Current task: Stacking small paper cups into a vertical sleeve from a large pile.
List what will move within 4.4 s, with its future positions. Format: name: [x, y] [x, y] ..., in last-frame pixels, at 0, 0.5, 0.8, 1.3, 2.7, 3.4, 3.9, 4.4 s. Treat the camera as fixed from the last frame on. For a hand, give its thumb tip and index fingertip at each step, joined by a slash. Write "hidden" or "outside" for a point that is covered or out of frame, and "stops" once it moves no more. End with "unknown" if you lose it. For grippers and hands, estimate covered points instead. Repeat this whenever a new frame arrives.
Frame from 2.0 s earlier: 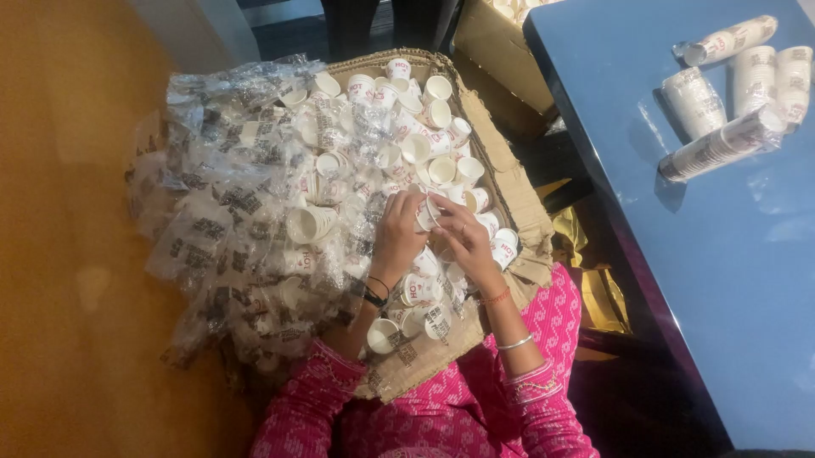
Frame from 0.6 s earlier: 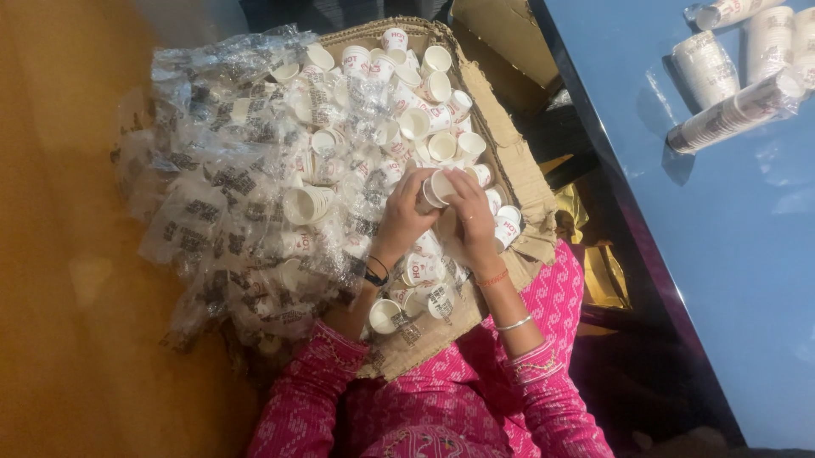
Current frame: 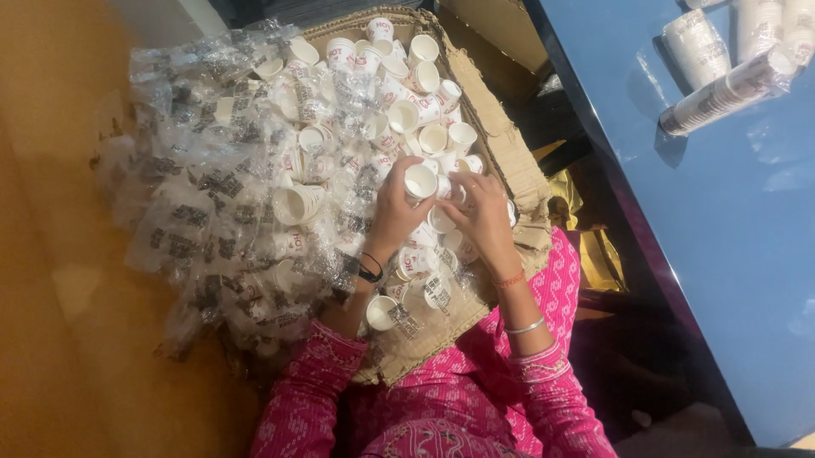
stack of nested paper cups: [419, 183] [426, 188] [425, 183] [424, 193] [438, 210] [440, 209] [435, 202] [429, 209]
white paper cup with red print: hidden hidden hidden hidden [472, 194] [459, 209] hidden hidden
white paper cup with red print: hidden hidden hidden hidden hidden hidden [509, 214] [485, 210]
left hand: [436, 193]/[420, 161] [436, 198]/[430, 167] [438, 198]/[423, 153] [448, 200]/[431, 176] [466, 227]/[446, 191] [471, 231]/[448, 190] [456, 209]/[436, 177] [445, 214]/[437, 192]
right hand: [442, 206]/[452, 175] [442, 203]/[438, 179] [451, 199]/[452, 162] [474, 193]/[477, 189] [491, 184]/[489, 175] [465, 201]/[466, 194] [517, 195]/[525, 180] [470, 222]/[494, 195]

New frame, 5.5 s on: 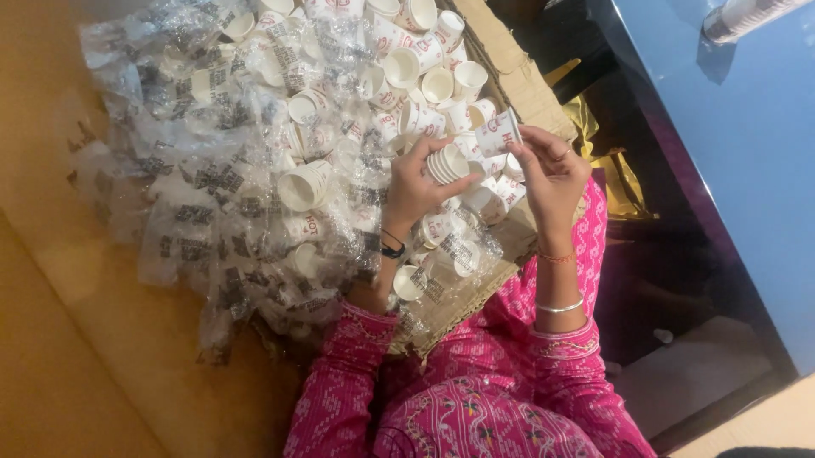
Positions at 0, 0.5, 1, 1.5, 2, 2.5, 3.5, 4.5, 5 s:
stack of nested paper cups: [446, 164] [452, 169] [451, 164] [447, 158] [449, 158] [450, 160] [425, 154] [438, 157] [448, 168]
white paper cup with red print: hidden hidden [495, 148] [495, 132] hidden hidden hidden hidden hidden
white paper cup with red print: hidden hidden hidden [499, 161] [499, 161] [498, 137] [498, 177] hidden hidden
left hand: [474, 179]/[453, 144] [478, 189]/[456, 143] [477, 176]/[464, 138] [475, 173]/[460, 126] [475, 173]/[464, 129] [477, 178]/[466, 132] [447, 168]/[439, 137] [463, 171]/[454, 130] [474, 190]/[466, 136]
right hand: [514, 145]/[518, 130] [509, 157]/[515, 141] [499, 154]/[514, 133] [503, 153]/[503, 152] [512, 139]/[523, 135] [479, 172]/[498, 145] [509, 195]/[502, 147] [491, 152]/[500, 138] [507, 126]/[502, 118]

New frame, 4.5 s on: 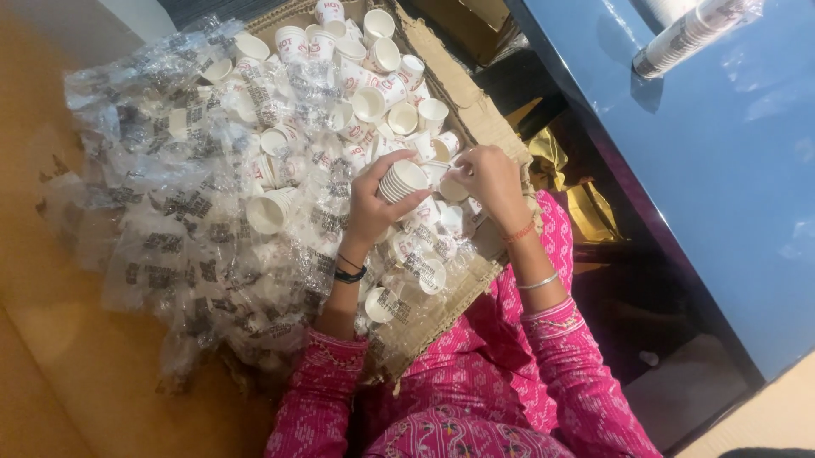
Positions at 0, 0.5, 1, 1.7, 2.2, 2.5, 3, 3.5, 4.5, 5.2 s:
stack of nested paper cups: [401, 182] [413, 191] [386, 179] [405, 183] [419, 195] [413, 187] [430, 204] [419, 198] [404, 185] [413, 200]
white paper cup with red print: hidden hidden hidden hidden hidden hidden hidden hidden [438, 213] [443, 181]
left hand: [425, 193]/[414, 156] [438, 210]/[427, 162] [411, 183]/[395, 147] [427, 194]/[409, 158] [445, 210]/[432, 158] [433, 196]/[421, 158] [451, 227]/[445, 179] [439, 215]/[434, 172] [422, 195]/[416, 155] [433, 209]/[431, 165]
right hand: [454, 175]/[461, 162] [464, 151]/[459, 144] [415, 217]/[417, 197] [462, 175]/[488, 148] [439, 197]/[429, 175] [447, 218]/[451, 183] [477, 192]/[466, 182] [455, 185]/[448, 180] [442, 224]/[434, 203] [466, 192]/[466, 184]

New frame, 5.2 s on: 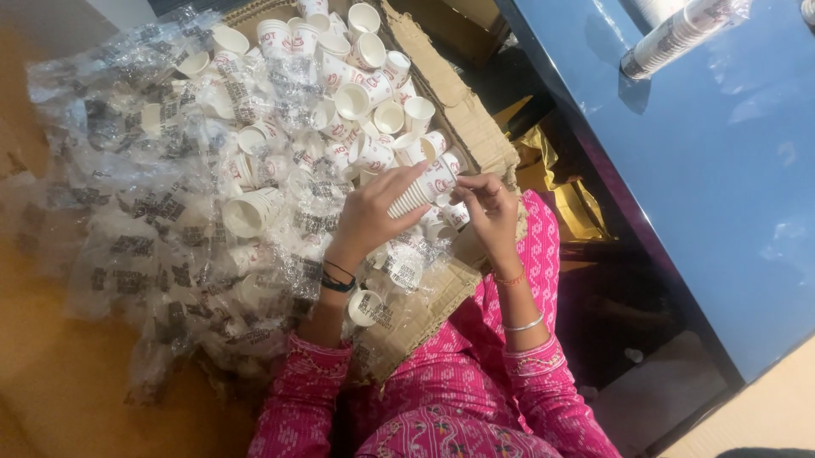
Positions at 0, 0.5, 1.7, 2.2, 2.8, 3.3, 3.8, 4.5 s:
stack of nested paper cups: [407, 198] [403, 184] [421, 198] [399, 181] [405, 195] [430, 200] [433, 201] [403, 188]
left hand: [428, 207]/[425, 163] [421, 197]/[409, 153] [434, 218]/[435, 169] [406, 188]/[396, 153] [412, 197]/[412, 163] [438, 210]/[432, 158] [448, 214]/[447, 159] [412, 187]/[400, 147]
right hand: [460, 190]/[460, 182] [448, 210]/[460, 199] [477, 200]/[511, 151] [458, 194]/[457, 180] [459, 175]/[452, 185] [476, 186]/[461, 170] [454, 197]/[442, 192] [428, 204]/[441, 152]

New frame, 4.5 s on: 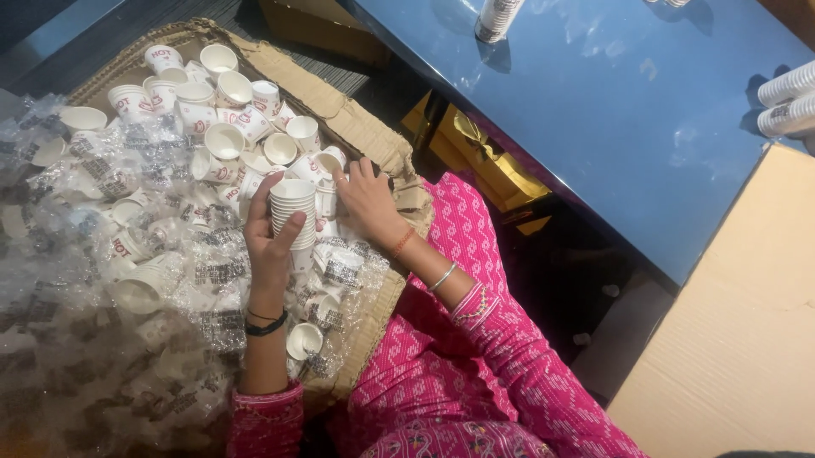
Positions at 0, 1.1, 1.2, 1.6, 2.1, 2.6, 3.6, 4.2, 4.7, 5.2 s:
stack of nested paper cups: [293, 216] [322, 217] [325, 214] [323, 231] [299, 216] [308, 220] [325, 226] [309, 213] [303, 210] [314, 216]
white paper cup with red print: hidden hidden hidden hidden hidden hidden hidden [357, 203] [350, 195] [327, 179]
left hand: [300, 213]/[280, 176] [339, 226]/[320, 179] [339, 227]/[323, 182] [349, 237]/[327, 188] [307, 206]/[286, 174] [320, 218]/[307, 185] [346, 238]/[331, 196] [321, 219]/[304, 176] [314, 216]/[297, 172] [332, 225]/[305, 172]
right hand: [344, 219]/[340, 165] [352, 224]/[318, 186] [340, 211]/[335, 172] [329, 219]/[324, 169] [361, 167]/[363, 148] [360, 201]/[369, 171] [359, 195]/[366, 156] [355, 198]/[357, 183] [350, 224]/[351, 189] [343, 187]/[338, 187]

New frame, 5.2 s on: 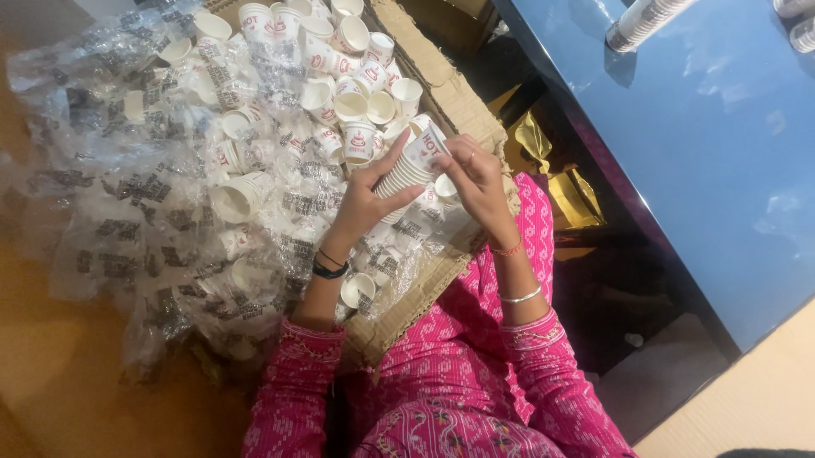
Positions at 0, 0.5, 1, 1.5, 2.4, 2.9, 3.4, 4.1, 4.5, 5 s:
stack of nested paper cups: [402, 178] [409, 180] [412, 180] [374, 162] [408, 181] [374, 164] [392, 184] [395, 190] [408, 199] [440, 232]
white paper cup with red print: [446, 187] [446, 165] [447, 144] hidden hidden hidden hidden hidden hidden hidden
white paper cup with red print: hidden hidden hidden hidden hidden hidden hidden [448, 126] [444, 159] hidden
left hand: [419, 192]/[406, 133] [423, 195]/[419, 142] [423, 188]/[407, 126] [378, 156]/[359, 108] [419, 192]/[418, 144] [376, 156]/[361, 109] [400, 177]/[384, 117] [402, 186]/[405, 133] [416, 202]/[421, 147] [443, 215]/[433, 179]
right hand: [442, 157]/[434, 155] [443, 155]/[438, 150] [460, 120]/[456, 109] [409, 178]/[404, 153] [427, 154]/[414, 139] [405, 165]/[403, 124] [427, 140]/[404, 139] [467, 113]/[467, 103] [451, 151]/[439, 140] [454, 224]/[427, 181]

